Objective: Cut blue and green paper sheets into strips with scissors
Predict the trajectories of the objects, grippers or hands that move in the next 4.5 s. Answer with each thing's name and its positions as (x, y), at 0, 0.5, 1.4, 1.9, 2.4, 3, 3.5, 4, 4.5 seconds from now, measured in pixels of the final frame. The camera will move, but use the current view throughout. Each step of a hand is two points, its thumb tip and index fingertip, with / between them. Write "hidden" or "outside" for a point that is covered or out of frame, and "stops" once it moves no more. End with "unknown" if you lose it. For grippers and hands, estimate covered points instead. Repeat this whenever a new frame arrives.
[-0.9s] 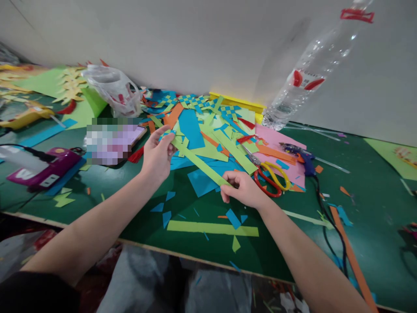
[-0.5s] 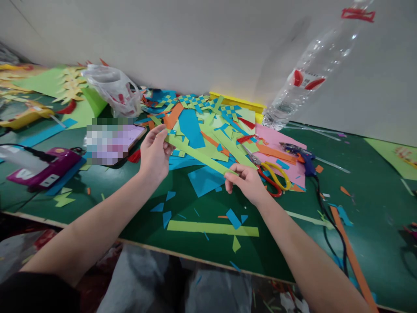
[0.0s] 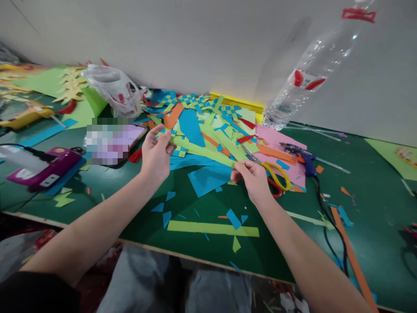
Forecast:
light green paper strip: (203, 153) (199, 158) (210, 182) (210, 182) (210, 179) (210, 177) (208, 175) stops
red and yellow handled scissors: (267, 171) (267, 171) (267, 171) (263, 168) (263, 168) (266, 161) (263, 162) (251, 177) (252, 177)
left hand: (173, 131)/(164, 128) (173, 135)/(164, 123) (213, 181)/(219, 174) (214, 187)/(221, 179) (210, 181)/(217, 176) (212, 177)/(218, 172) (210, 175)/(216, 170) stops
right hand: (234, 163)/(235, 171) (230, 164)/(230, 169) (227, 171)/(229, 168) (265, 168)/(276, 171) (262, 175)/(272, 176) (266, 171)/(276, 164) (263, 171)/(271, 157) (255, 186)/(253, 170) (257, 187)/(254, 170)

